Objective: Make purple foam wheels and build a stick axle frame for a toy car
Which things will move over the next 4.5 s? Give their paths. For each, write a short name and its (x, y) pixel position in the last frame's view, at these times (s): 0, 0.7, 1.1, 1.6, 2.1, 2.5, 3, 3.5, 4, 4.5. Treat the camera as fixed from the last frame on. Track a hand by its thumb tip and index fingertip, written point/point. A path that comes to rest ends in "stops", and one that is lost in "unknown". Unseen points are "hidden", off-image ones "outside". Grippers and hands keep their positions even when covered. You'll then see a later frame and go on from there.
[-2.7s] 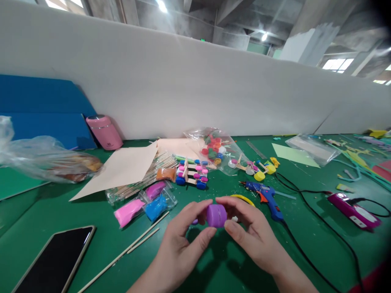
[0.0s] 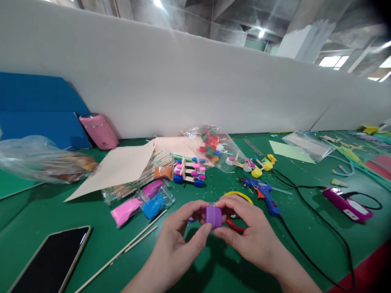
purple wheel of two joined caps: (213, 216) (206, 210) (208, 212) (208, 212) (204, 208) (207, 212) (212, 212) (216, 214) (215, 216) (215, 217)
left hand: (211, 223)/(213, 209) (202, 209)/(207, 202) (203, 212)/(208, 206) (204, 212)/(209, 205) (198, 205)/(206, 212) (203, 207)/(210, 209) (210, 223)/(209, 204) (212, 229)/(213, 204) (214, 222)/(215, 214) (212, 227)/(214, 214)
right hand: (215, 232)/(214, 211) (209, 228)/(207, 197) (210, 225)/(207, 202) (210, 226)/(208, 203) (214, 224)/(209, 195) (211, 222)/(204, 201) (224, 219)/(217, 199) (222, 223)/(216, 204) (222, 230)/(217, 205) (221, 231)/(215, 206)

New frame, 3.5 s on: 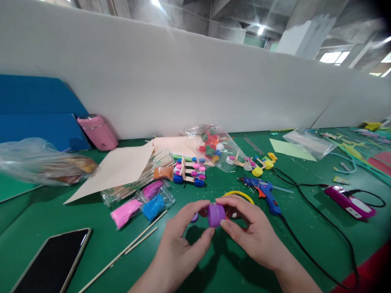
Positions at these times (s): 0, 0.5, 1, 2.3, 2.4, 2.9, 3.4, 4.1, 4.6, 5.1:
purple wheel of two joined caps: (216, 215) (215, 217) (215, 218) (212, 215) (211, 215) (214, 217) (213, 213) (212, 222) (198, 234) (186, 234)
left hand: (212, 230)/(212, 204) (214, 223)/(215, 215) (212, 228)/(214, 214) (209, 218)/(213, 207) (208, 216)/(213, 206) (198, 211)/(202, 215) (198, 226)/(213, 217) (185, 202)/(183, 216) (202, 242)/(205, 223) (186, 244)/(186, 225)
right hand: (222, 224)/(216, 204) (222, 231)/(217, 206) (221, 232)/(215, 207) (216, 224)/(211, 209) (217, 225)/(211, 210) (219, 219)/(211, 212) (218, 222)/(214, 209) (217, 219)/(210, 220) (204, 232)/(195, 223) (195, 237)/(185, 222)

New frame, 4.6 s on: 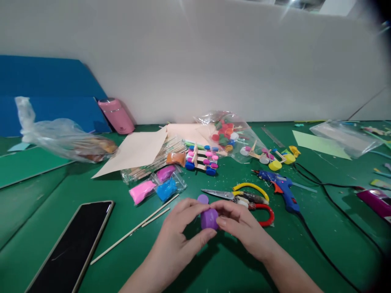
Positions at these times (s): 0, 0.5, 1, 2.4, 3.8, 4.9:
purple wheel of two joined caps: (210, 220) (194, 216) (192, 215) (182, 207) (197, 215) (195, 215)
left hand: (213, 228)/(217, 211) (196, 227)/(197, 210) (195, 227)/(194, 210) (180, 203)/(188, 206) (195, 210)/(202, 222) (199, 222)/(201, 208)
right hand: (216, 219)/(207, 209) (206, 222)/(196, 206) (203, 224)/(196, 205) (225, 196)/(215, 194) (201, 220)/(195, 205) (202, 227)/(195, 205)

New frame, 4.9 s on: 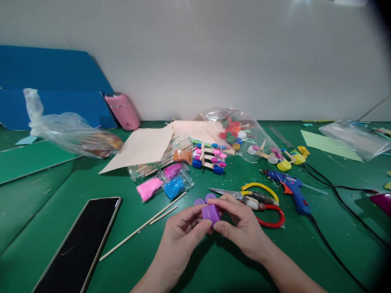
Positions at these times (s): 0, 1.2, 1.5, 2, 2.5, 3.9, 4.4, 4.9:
purple wheel of two joined caps: (211, 215) (209, 213) (201, 209) (182, 229) (181, 217) (184, 211) stops
left hand: (211, 222)/(213, 207) (210, 224)/(212, 204) (201, 218)/(199, 202) (181, 233)/(183, 217) (185, 221)/(182, 209) (223, 241)/(217, 251) (229, 264)/(221, 268) (225, 263)/(225, 277)
right hand: (216, 227)/(207, 204) (218, 219)/(208, 201) (228, 202)/(223, 184) (235, 204)/(224, 203) (225, 212)/(217, 204) (217, 241)/(212, 215) (219, 267)/(205, 229) (225, 215)/(224, 226)

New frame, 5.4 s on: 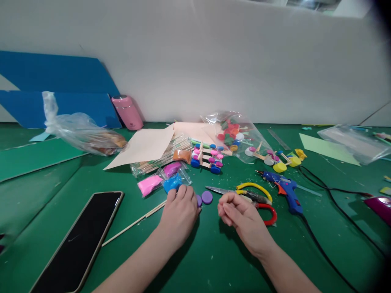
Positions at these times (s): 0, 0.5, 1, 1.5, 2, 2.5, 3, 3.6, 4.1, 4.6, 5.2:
single purple cap: (198, 201) (205, 214) (205, 215) (204, 215) (204, 215) (207, 214) (218, 212) (210, 205) (210, 205) (205, 204) (223, 228)
blue hot glue gun: (285, 186) (285, 186) (285, 186) (285, 186) (285, 186) (285, 186) (283, 184) (282, 185) (301, 192) (262, 200) (243, 195)
left hand: (197, 204)/(195, 201) (209, 219)/(208, 212) (221, 224)/(216, 231) (227, 253)/(217, 262) (217, 256)/(217, 261) (206, 220)/(205, 217) (222, 215)/(219, 211) (210, 207)/(214, 205) (209, 205)/(214, 205) (206, 207)/(211, 204) (224, 227)/(232, 230)
right hand: (225, 202)/(223, 210) (222, 205)/(221, 215) (215, 223)/(219, 228) (220, 223)/(224, 239) (238, 201)/(237, 208) (269, 198)/(267, 190) (284, 193)/(291, 185) (285, 196)/(290, 198) (303, 210)/(299, 211) (269, 220)/(262, 213) (229, 220)/(238, 211)

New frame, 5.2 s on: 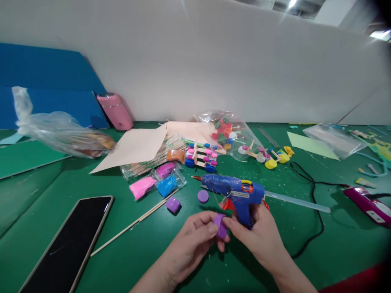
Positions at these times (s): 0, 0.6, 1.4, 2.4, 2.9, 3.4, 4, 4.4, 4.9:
single purple cap: (221, 226) (221, 228) (213, 217) (215, 219) (205, 205) (206, 205) (206, 206) stops
blue hot glue gun: (238, 193) (236, 194) (257, 187) (260, 183) (264, 208) (261, 214) (261, 214) (260, 211) (261, 208)
left hand: (221, 226)/(229, 227) (221, 226)/(228, 230) (213, 219)/(219, 213) (214, 218)/(221, 218) (206, 209)/(210, 200) (208, 210)/(209, 200) (209, 211)/(211, 200) stops
right hand: (226, 218)/(234, 208) (225, 215)/(228, 211) (247, 204)/(250, 203) (248, 199)/(249, 201) (260, 229)/(258, 233) (260, 234)/(252, 232) (258, 234)/(252, 235) (259, 231)/(252, 231) (258, 230)/(253, 228)

